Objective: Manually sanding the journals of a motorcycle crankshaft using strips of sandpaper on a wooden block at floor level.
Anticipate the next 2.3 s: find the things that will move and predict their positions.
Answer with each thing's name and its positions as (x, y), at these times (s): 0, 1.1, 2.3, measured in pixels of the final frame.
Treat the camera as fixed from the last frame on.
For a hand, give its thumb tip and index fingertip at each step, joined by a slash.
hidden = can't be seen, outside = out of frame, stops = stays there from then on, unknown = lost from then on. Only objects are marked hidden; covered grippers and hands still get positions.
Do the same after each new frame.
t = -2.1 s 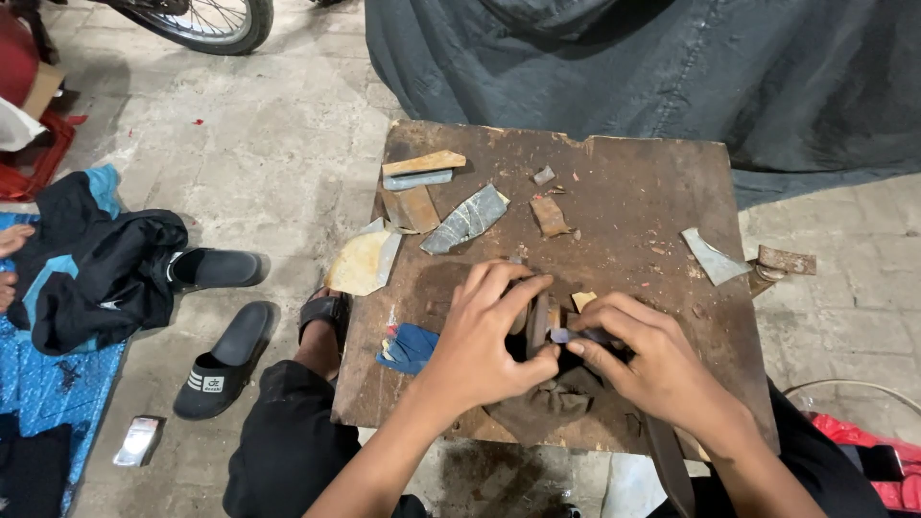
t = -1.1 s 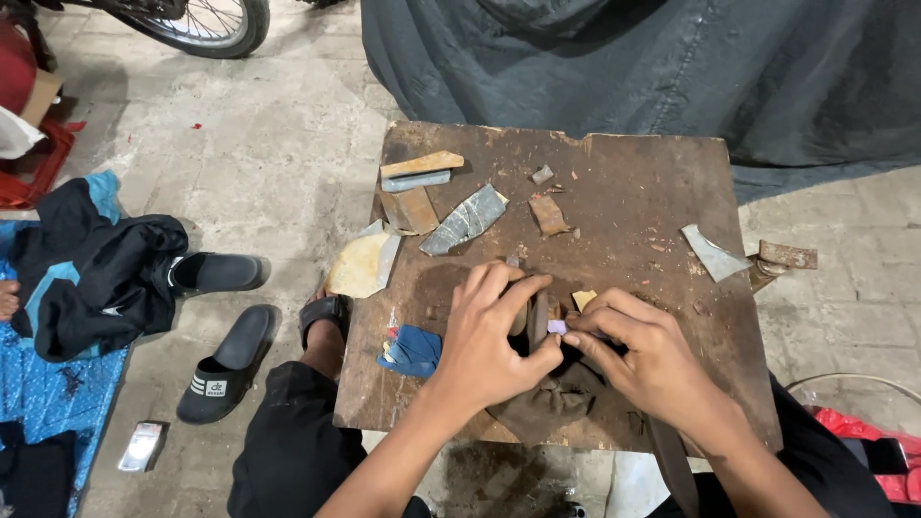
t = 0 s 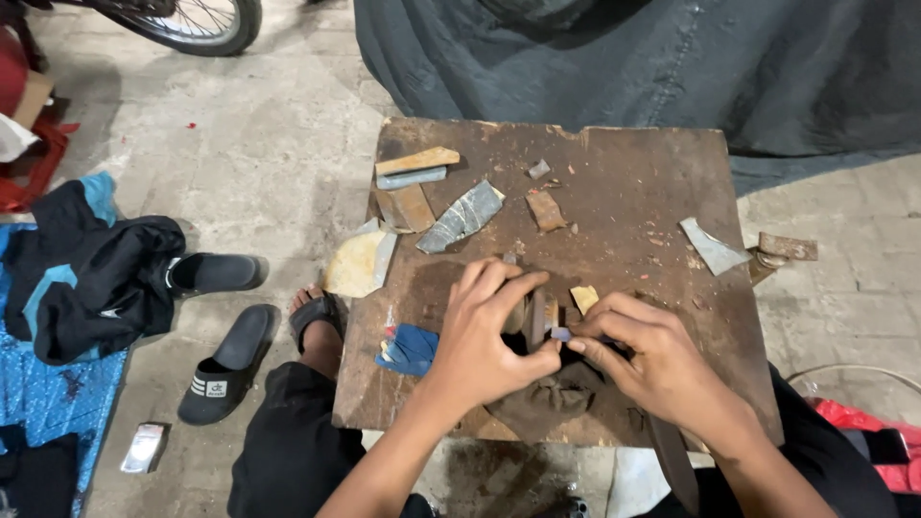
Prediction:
left hand: (555, 349)/(541, 278) (551, 348)/(551, 286) (552, 360)/(556, 295)

